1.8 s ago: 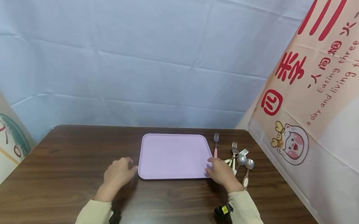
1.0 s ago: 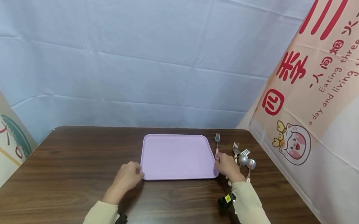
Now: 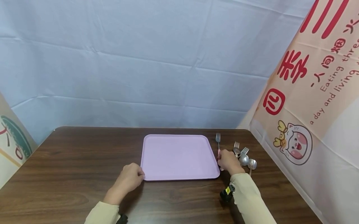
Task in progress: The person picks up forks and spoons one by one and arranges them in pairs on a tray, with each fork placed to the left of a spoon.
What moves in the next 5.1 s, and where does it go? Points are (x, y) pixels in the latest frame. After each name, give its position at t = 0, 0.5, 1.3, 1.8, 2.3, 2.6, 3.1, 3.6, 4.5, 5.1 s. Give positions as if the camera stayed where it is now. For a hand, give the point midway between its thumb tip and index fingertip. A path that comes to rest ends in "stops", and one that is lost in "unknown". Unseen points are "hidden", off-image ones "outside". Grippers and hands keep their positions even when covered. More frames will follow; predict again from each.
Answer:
pink-handled fork: (219, 149) (220, 150) (219, 150) (219, 150) (219, 150) (216, 149) (218, 151) (220, 147) (212, 150) (202, 153)
left hand: (148, 177) (147, 176) (145, 174) (144, 173) (144, 172) stops
right hand: (223, 161) (226, 162) (224, 162) (226, 163) (226, 161) (226, 162) (226, 164) (227, 162) (220, 164) (210, 166)

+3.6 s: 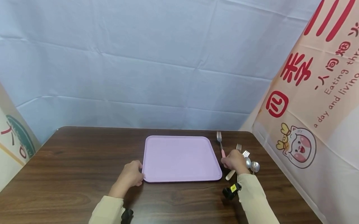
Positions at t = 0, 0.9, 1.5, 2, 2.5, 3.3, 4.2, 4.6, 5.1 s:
pink-handled fork: (222, 149) (214, 152) (204, 155) (191, 156) (181, 157) (171, 158) (160, 157) (157, 157) (155, 157)
right hand: (229, 163) (222, 166) (212, 168) (200, 170) (190, 171) (179, 173) (167, 172) (164, 172) (160, 171)

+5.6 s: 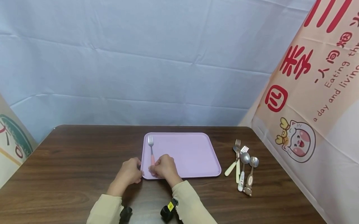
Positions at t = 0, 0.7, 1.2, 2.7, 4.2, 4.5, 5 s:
right hand: (156, 170) (156, 169) (155, 169) (157, 171) (189, 164) (197, 164) (208, 166)

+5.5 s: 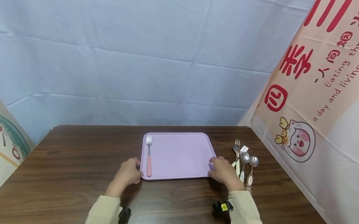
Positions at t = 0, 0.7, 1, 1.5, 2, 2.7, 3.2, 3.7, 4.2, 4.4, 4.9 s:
fork with thick cream handle: (237, 160) (237, 160) (237, 160) (237, 160) (237, 160) (234, 158) (228, 157) stops
right hand: (214, 167) (227, 169) (235, 170) (241, 174) (243, 175) (242, 177) (241, 175) (242, 174) (245, 173) stops

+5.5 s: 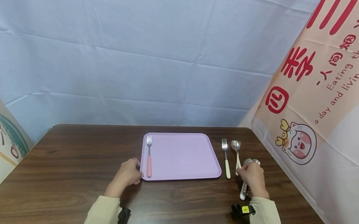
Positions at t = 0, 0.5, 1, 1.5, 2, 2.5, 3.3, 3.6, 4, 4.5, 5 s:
spoon with slim cream handle: (238, 159) (226, 156) (212, 154) (202, 156) (193, 156) (185, 157) (173, 158) (169, 157) (167, 158) (165, 156) (162, 155)
right hand: (245, 172) (233, 169) (219, 167) (209, 167) (201, 169) (193, 170) (182, 170) (178, 171) (175, 170) (172, 169) (170, 169)

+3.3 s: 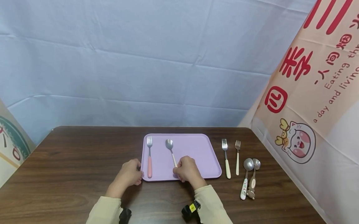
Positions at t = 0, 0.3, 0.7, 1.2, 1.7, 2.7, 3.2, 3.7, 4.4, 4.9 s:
spoon with slim cream handle: (173, 158) (169, 158) (167, 158) (165, 157) (162, 156) stops
right hand: (182, 171) (178, 171) (175, 170) (172, 170) (171, 169) (170, 168) (169, 168) (167, 168) (166, 168) (164, 166)

